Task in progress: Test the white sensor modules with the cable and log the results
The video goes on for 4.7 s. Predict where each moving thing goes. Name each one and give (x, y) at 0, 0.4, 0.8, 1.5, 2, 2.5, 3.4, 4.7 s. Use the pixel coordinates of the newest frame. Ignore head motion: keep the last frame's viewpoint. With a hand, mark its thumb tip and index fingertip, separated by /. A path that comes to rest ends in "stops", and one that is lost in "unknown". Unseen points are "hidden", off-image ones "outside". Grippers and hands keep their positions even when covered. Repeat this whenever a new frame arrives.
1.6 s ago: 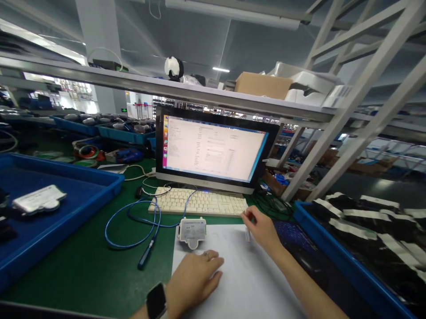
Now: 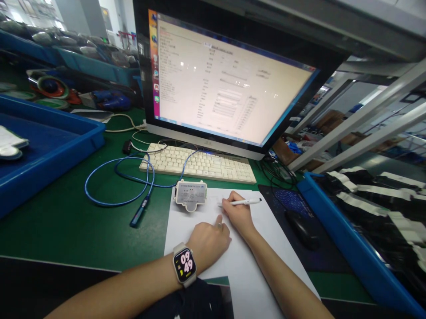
white pen: (242, 202) (242, 202) (242, 202) (252, 203) (244, 229) (240, 219) (250, 204) (252, 203)
right hand: (224, 201)/(230, 208) (225, 202)/(230, 208) (226, 201)/(232, 207) (235, 195)/(233, 197) (233, 222)/(226, 213) (234, 220)/(227, 212) (234, 201)/(239, 207) (236, 199)/(242, 205)

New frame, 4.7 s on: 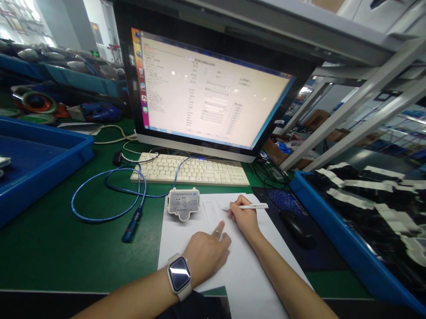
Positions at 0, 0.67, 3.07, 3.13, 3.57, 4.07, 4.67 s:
white sensor module: (183, 202) (185, 202) hidden hidden outside stops
white sensor module: hidden hidden (390, 193) (334, 192) (185, 214) (186, 208) (186, 208)
white pen: (247, 207) (249, 198) (231, 193) stops
left hand: (225, 252)/(224, 240) (188, 215)/(189, 189) unknown
right hand: (231, 204)/(237, 210) (249, 186)/(244, 203) (403, 204)/outside (351, 204)/(367, 185) (192, 210)/(192, 190) (189, 209)/(191, 192) (185, 211)/(192, 193)

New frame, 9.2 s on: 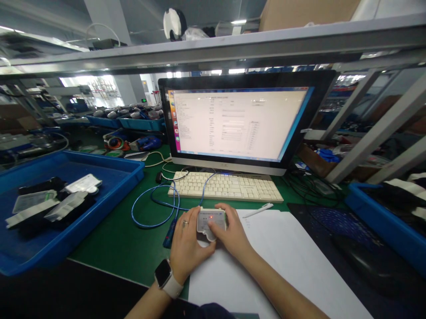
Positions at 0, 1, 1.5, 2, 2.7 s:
blue cable with probe: (170, 234) (172, 224) (173, 219) (202, 204) (202, 208)
left hand: (208, 236)/(200, 209) (203, 239)/(191, 206) (177, 227)/(174, 220) (204, 209)/(201, 200) (203, 215)/(201, 206)
right hand: (213, 223)/(216, 208) (215, 219)/(215, 208) (213, 245)/(214, 203) (214, 241)/(214, 207) (213, 240)/(214, 205)

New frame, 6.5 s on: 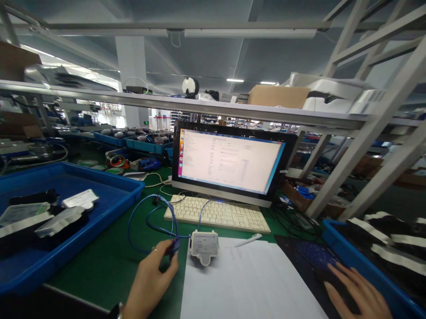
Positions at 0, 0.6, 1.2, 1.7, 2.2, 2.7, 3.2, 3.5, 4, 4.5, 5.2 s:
blue cable with probe: (172, 250) (169, 258) (169, 262) stops
white pen: (248, 241) (244, 241) (257, 249) (267, 251) (261, 261) (260, 261) (260, 260) (260, 260) (263, 260) (266, 284) (260, 279)
left hand: (177, 254)/(176, 242) (188, 290)/(192, 274) (241, 318)/(247, 298) outside/(244, 303) outside/(243, 300) outside/(242, 299) outside/(242, 299) outside/(242, 299) outside/(242, 300) (241, 318)/(240, 299) (241, 317)/(242, 301)
right hand: (325, 284)/(322, 264) (253, 242)/(245, 239) (253, 233)/(256, 232) (245, 246)/(251, 250) (241, 257)/(248, 265) (241, 256)/(248, 266) (242, 256)/(249, 265) (243, 255)/(249, 265) (245, 254)/(252, 264) (247, 271)/(243, 260) (246, 266)/(239, 250)

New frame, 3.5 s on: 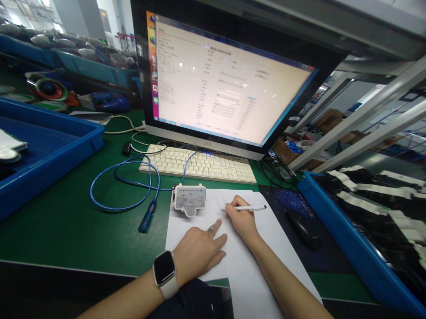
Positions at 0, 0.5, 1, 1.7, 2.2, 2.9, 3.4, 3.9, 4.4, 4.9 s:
white pen: (244, 208) (248, 209) (247, 227) (242, 223) (244, 196) (248, 202) stops
right hand: (228, 205)/(233, 213) (231, 204)/(236, 212) (231, 218)/(228, 209) (231, 215)/(225, 200) (229, 192)/(223, 192) (235, 199)/(240, 205) stops

